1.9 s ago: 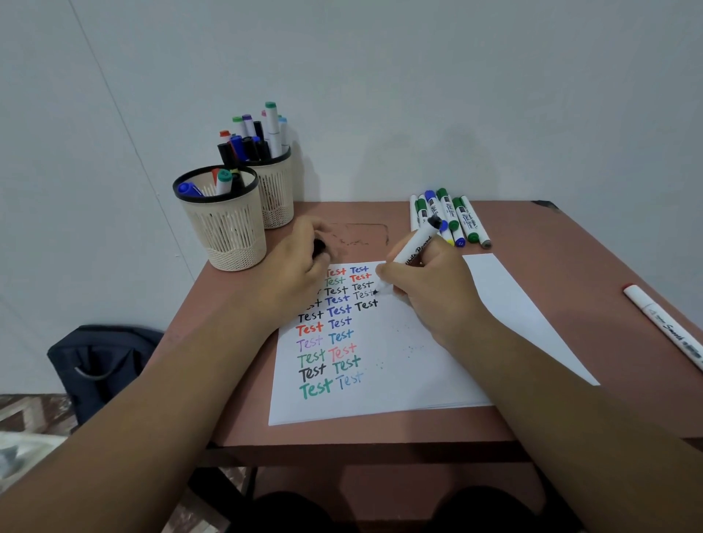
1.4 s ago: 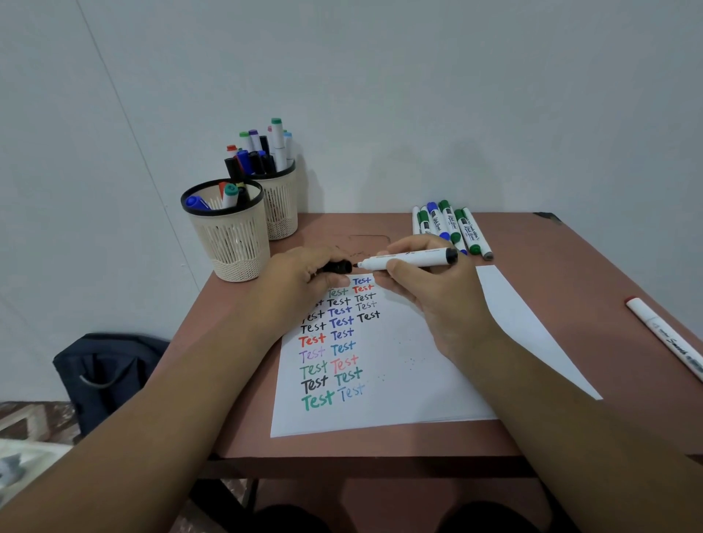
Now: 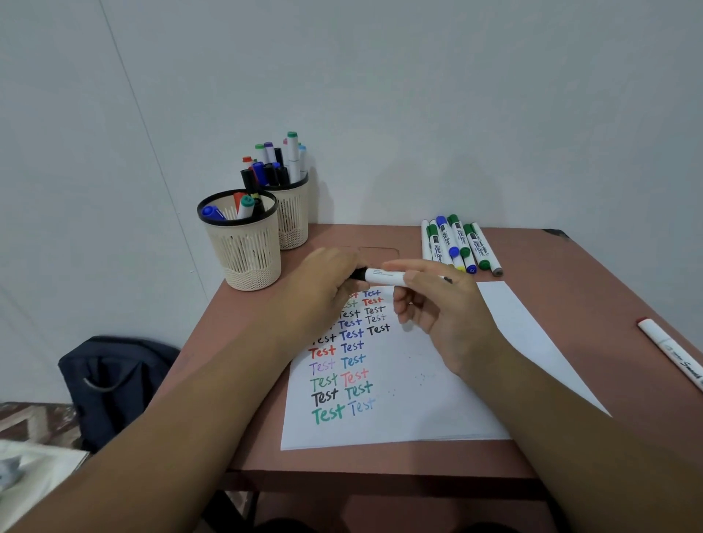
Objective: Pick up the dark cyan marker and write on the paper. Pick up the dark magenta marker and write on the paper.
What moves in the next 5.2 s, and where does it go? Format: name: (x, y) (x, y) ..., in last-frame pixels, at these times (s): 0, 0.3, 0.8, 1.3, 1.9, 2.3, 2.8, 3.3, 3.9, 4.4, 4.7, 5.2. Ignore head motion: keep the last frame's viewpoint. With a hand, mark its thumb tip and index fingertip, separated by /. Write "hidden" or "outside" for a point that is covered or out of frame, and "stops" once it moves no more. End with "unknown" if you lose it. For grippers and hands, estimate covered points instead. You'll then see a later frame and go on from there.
white marker with black cap: (395, 278) (380, 265) (366, 226) (303, 117) (263, 204) stops
white marker with magenta ends: (426, 241) (426, 241) (426, 241) (426, 241) (426, 241) (426, 241) (426, 230) (373, 225) (416, 247) (432, 291) (430, 296) (431, 297)
left hand: (364, 277)/(365, 281) (360, 300)/(337, 279) (358, 302)/(333, 289) (358, 302)/(338, 284) (359, 299)/(340, 283) (363, 298)/(347, 277) (357, 291)/(342, 281) (350, 272)/(349, 255) (342, 260)/(345, 256) (363, 299)/(354, 285) (360, 299)/(352, 290) (360, 299)/(350, 292)
right hand: (401, 278)/(383, 268) (397, 286)/(392, 269) (373, 253)/(348, 174) (306, 136)/(305, 48) (286, 186)/(271, 178) (417, 249)/(409, 244) (410, 255)/(418, 260) (416, 204)/(397, 216) (394, 252)/(408, 247) (374, 317)/(388, 314) (381, 319)/(398, 321) (381, 319)/(397, 321)

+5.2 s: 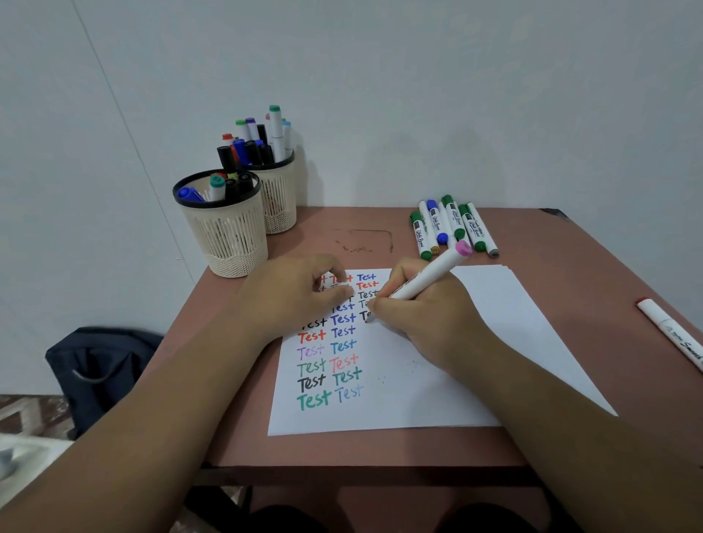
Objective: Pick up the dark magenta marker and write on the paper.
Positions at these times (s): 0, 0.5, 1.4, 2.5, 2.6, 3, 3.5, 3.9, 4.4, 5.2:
white marker with magenta ends: (423, 280) (429, 280) (436, 278) (437, 275) (437, 274) (442, 272) (413, 275) (415, 274) (423, 265) outside
left hand: (351, 284)/(341, 277) (351, 285)/(341, 278) (351, 284)/(341, 278) (352, 285)/(341, 279) (352, 286)/(341, 276) (339, 275)/(351, 239) (358, 288)/(365, 241) (363, 287)/(351, 283) (374, 302)/(364, 275) (648, 360)/(611, 308)
right hand: (372, 304)/(389, 307) (376, 303)/(392, 307) (383, 301)/(400, 303) (385, 296)/(406, 301) (388, 298)/(408, 300) (378, 279)/(385, 269) (370, 283)/(378, 274) (372, 282)/(382, 270) (381, 281)/(393, 261) outside

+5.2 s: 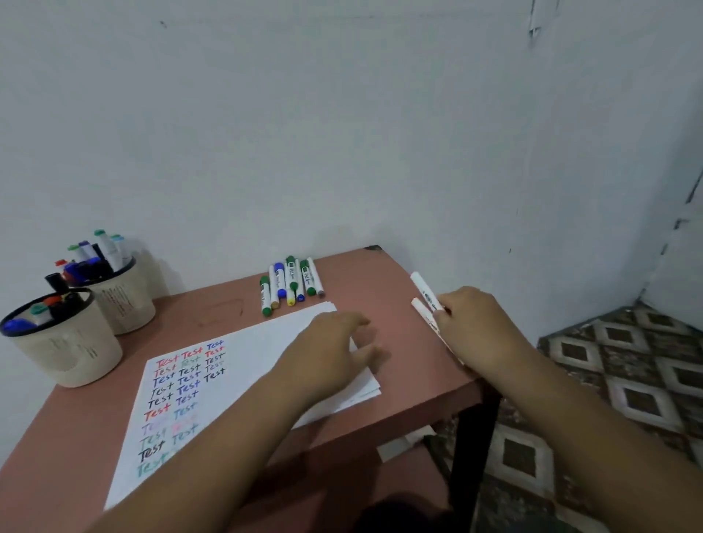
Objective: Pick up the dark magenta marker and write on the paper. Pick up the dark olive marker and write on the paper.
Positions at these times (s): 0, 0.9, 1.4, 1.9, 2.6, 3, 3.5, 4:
white marker with magenta ends: (435, 307) (435, 319) (417, 328) stops
white marker with green cap: (266, 296) (266, 296) (266, 296) (263, 292) (234, 294) (202, 315) (237, 338) (240, 341)
left hand: (386, 342)/(372, 314) (440, 355)/(424, 348) (294, 342)/(281, 312) (227, 345)/(221, 328) (206, 309)/(206, 331) (134, 348)/(168, 320) (159, 380)/(172, 366) (162, 379)/(172, 368)
right hand: (443, 306)/(448, 326) (438, 312)/(459, 336) (321, 302)/(316, 298) (295, 309)/(279, 313) (238, 277)/(234, 273) (184, 291)/(186, 314) (207, 356)/(218, 346) (209, 356)/(219, 348)

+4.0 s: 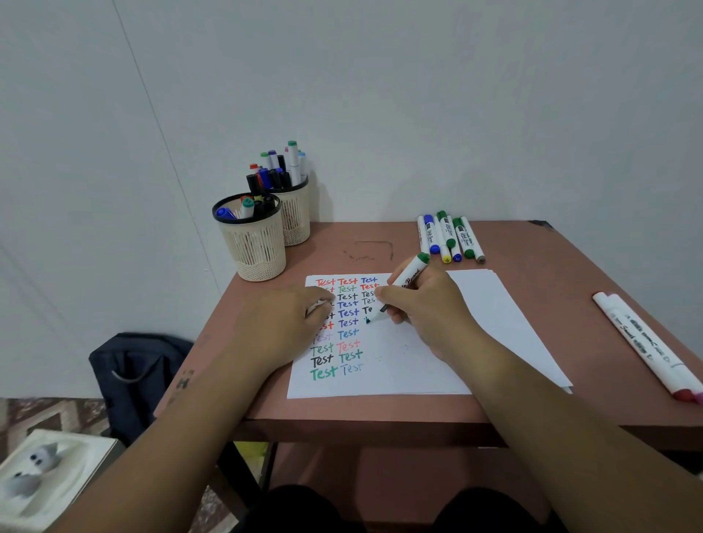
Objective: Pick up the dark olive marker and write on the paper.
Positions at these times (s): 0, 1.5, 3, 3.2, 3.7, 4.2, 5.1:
white marker with green cap: (401, 285) (412, 280) (424, 272) (418, 270) (371, 291) (369, 295) (383, 262)
left hand: (327, 298)/(332, 291) (325, 299)/(331, 292) (322, 297)/(319, 278) (310, 298)/(320, 264) (321, 305)/(333, 262) (313, 307)/(351, 262) (353, 316)/(337, 282)
right hand: (378, 291)/(390, 286) (391, 287)/(401, 283) (398, 281)/(408, 276) (394, 275)/(406, 270) (375, 292)/(379, 285) (365, 296)/(367, 287) (383, 274)/(395, 265)

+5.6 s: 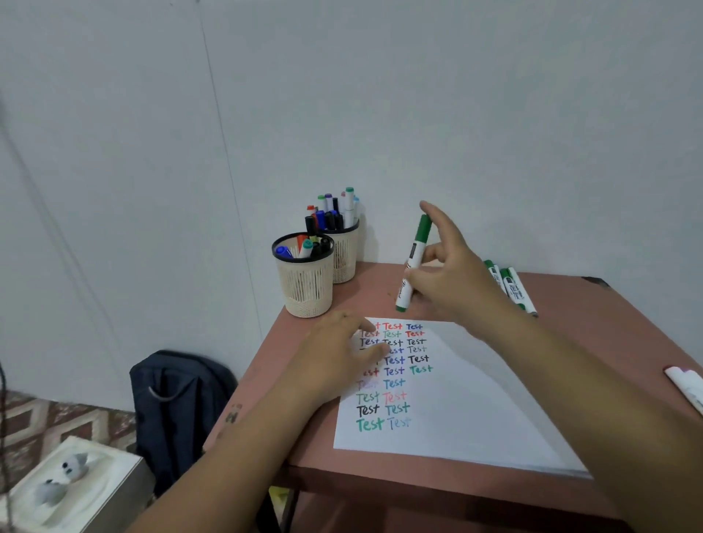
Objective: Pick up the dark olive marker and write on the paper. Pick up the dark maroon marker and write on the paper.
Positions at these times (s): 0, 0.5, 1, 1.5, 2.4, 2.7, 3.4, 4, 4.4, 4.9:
white marker with green cap: (413, 263) (334, 210) (311, 241) stops
white marker with olive ends: hidden hidden hidden (469, 284) (399, 293) (397, 320) (425, 319) (443, 321) (476, 331) (463, 341)
left hand: (389, 343)/(375, 326) (371, 334)/(353, 314) (375, 333)/(357, 318) (392, 334)/(370, 311) (366, 316)/(367, 322) (378, 323)/(374, 324) (389, 332)/(381, 336) (390, 331)/(395, 327) (390, 329)/(370, 355) (387, 342)/(382, 343)
right hand: (407, 268)/(422, 197) (333, 209)/(339, 170) (427, 274)/(403, 271) (487, 314)/(469, 315) (437, 271)/(426, 265) (420, 319)/(413, 309) (396, 331)/(410, 327) (420, 327)/(422, 327) (440, 342)/(448, 334) (426, 356)/(438, 355)

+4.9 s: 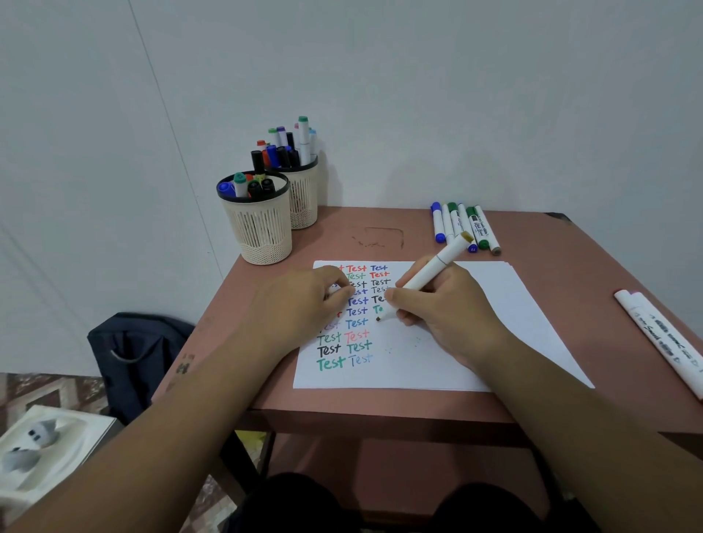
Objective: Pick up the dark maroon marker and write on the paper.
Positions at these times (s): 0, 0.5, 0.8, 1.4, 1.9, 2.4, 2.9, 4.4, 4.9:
white marker with olive ends: (425, 276) (427, 279) (427, 278) (431, 278) (431, 280) (437, 276) (441, 274) (405, 285) (408, 286)
left hand: (349, 283)/(345, 286) (347, 283)/(346, 285) (346, 283)/(345, 285) (346, 283)/(347, 284) (347, 283)/(346, 283) (346, 283)/(346, 285) (346, 283)/(346, 286) (356, 299)/(360, 287) (354, 300)/(355, 299)
right hand: (388, 294)/(400, 292) (386, 299)/(396, 293) (389, 301)/(400, 295) (393, 299)/(403, 295) (394, 300)/(404, 298) (401, 298)/(411, 295) (407, 297)/(417, 293) (382, 295)/(380, 278) (383, 294)/(379, 279)

